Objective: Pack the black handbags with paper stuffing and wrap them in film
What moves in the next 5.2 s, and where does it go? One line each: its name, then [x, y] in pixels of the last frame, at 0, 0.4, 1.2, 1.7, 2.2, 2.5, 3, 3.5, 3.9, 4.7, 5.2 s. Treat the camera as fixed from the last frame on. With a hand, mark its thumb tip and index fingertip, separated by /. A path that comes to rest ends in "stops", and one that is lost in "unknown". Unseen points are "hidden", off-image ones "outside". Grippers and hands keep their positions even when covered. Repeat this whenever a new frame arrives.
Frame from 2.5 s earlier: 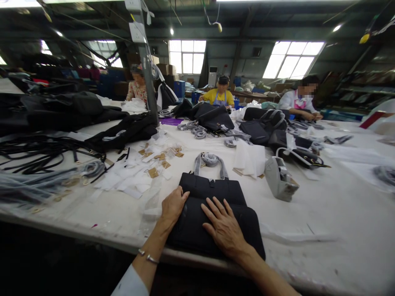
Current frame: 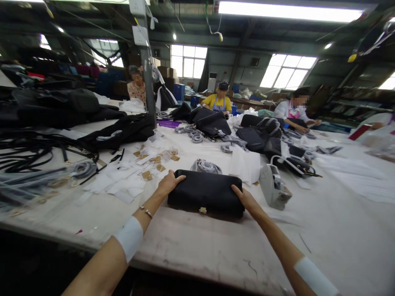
translucent white wrapping strip: [283, 217] [283, 217] [283, 217] [283, 217] [283, 217] [280, 219] [285, 210] [246, 191] [216, 194] [212, 202] [213, 201]
left hand: [185, 176]/[175, 175] [183, 181]/[180, 178] [199, 190]/[200, 183] [205, 211]/[208, 198] [207, 207]/[209, 197] [207, 207]/[208, 196] [207, 207]/[209, 196] [207, 206]/[209, 196] [208, 207]/[208, 196] [204, 195]/[199, 190] [192, 191]/[196, 192]
right hand: [234, 185]/[234, 189] [233, 187]/[233, 198] [198, 222]/[199, 197] [201, 217]/[204, 194] [260, 214]/[255, 218] [246, 202]/[245, 204] [256, 200]/[254, 200] [231, 206]/[227, 204] [215, 205]/[210, 196] [210, 211]/[203, 196] [210, 211]/[212, 195]

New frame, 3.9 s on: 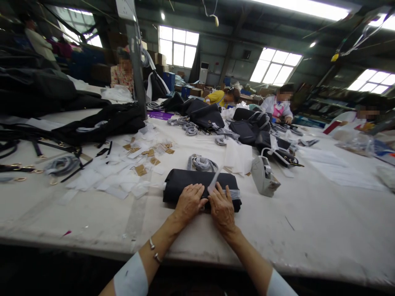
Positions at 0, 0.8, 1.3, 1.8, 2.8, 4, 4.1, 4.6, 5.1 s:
translucent white wrapping strip: [217, 186] [214, 193] [215, 193] [213, 192] [208, 193] [208, 193] [208, 193] [208, 192] [202, 189]
left hand: [206, 198]/[206, 188] [203, 187]/[198, 182] [190, 183]/[195, 184] [191, 183]/[194, 186] [179, 188]/[179, 183] [186, 186]/[180, 178] [183, 185]/[179, 177] [178, 182]/[177, 179] [181, 181]/[178, 182]
right hand: [213, 196]/[208, 188] [208, 202]/[201, 188] [209, 202]/[211, 186] [208, 203]/[200, 190] [204, 206]/[188, 192] [206, 205]/[195, 197] [207, 205]/[195, 196] [205, 203]/[197, 185] [195, 187]/[198, 188]

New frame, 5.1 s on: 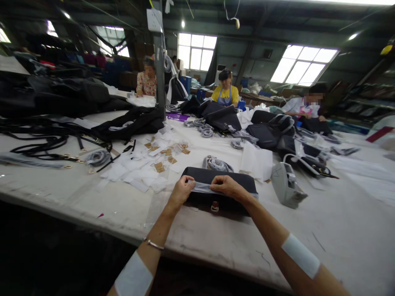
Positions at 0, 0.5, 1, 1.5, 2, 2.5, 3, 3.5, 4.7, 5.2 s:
translucent white wrapping strip: [220, 190] [219, 187] [219, 188] [219, 192] [222, 191] [221, 192] [224, 193] [225, 193] [227, 193] [229, 194]
translucent white wrapping strip: hidden hidden hidden hidden [162, 196] [162, 196] [162, 196] [165, 188] [184, 182] [195, 182]
left hand: [197, 180]/[193, 181] [197, 180]/[193, 189] [195, 181]/[193, 190] [193, 185]/[192, 194] [192, 185]/[192, 186] [189, 183]/[189, 189] [179, 198]/[179, 201] [179, 185]/[178, 184] [191, 192]/[193, 188] [190, 184]/[198, 180]
right hand: [211, 188]/[213, 189] [211, 185]/[214, 187] [212, 185]/[216, 187] [224, 191]/[223, 182] [222, 200]/[214, 191] [202, 206]/[200, 191] [198, 209]/[194, 188] stops

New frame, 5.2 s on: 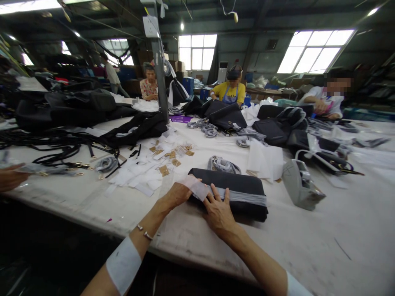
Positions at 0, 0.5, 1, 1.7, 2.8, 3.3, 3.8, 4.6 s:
translucent white wrapping strip: [194, 187] [197, 191] [202, 200] [217, 189] [229, 190] [225, 190] stops
left hand: [193, 187]/[201, 183] [206, 190]/[204, 192] [206, 189]/[205, 190] [207, 190]/[206, 191] [206, 188]/[204, 191] [201, 181]/[199, 182] [199, 181]/[198, 182] [195, 182]/[194, 182]
right hand: [204, 210]/[198, 191] [203, 211]/[198, 191] [204, 209]/[198, 194] [216, 203]/[214, 192] [247, 190]/[247, 194] [246, 193]/[249, 196] [246, 193]/[249, 197] [247, 194]/[252, 198]

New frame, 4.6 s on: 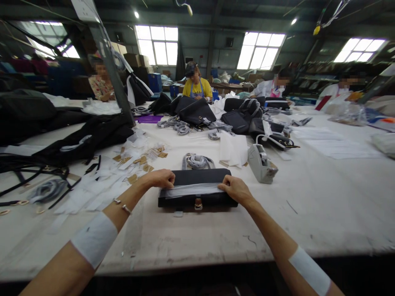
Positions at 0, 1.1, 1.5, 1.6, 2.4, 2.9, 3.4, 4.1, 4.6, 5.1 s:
translucent white wrapping strip: [207, 188] [215, 188] stops
translucent white wrapping strip: [191, 191] [185, 191] stops
left hand: [169, 187]/[168, 187] [216, 207]/[215, 188] [213, 210]/[218, 190] [213, 208]/[218, 190] [210, 204]/[218, 190] [213, 209]/[219, 191] stops
right hand: [220, 185]/[225, 188] [218, 203]/[212, 188] [262, 188]/[258, 186] [282, 170]/[279, 170] [275, 160]/[276, 163] [275, 174]/[276, 178] unknown

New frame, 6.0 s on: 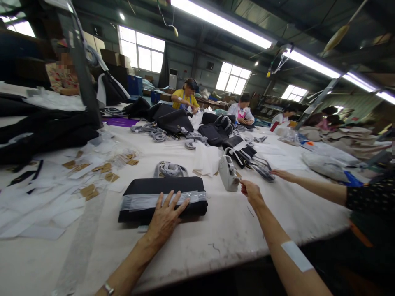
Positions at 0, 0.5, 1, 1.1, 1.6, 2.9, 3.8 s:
black handbag: [164, 200] [164, 200] [164, 200] [164, 200] [164, 200] [167, 199] [171, 213]
translucent white wrapping strip: [190, 197] [191, 197] [189, 197] [189, 197] [189, 198] [184, 203] hidden
right hand: [240, 176]/[241, 182] [215, 195]/[218, 199] [195, 201]/[201, 200] [195, 200]/[202, 199] [198, 197]/[207, 196] [199, 198]/[197, 187] [216, 209]/[204, 206]

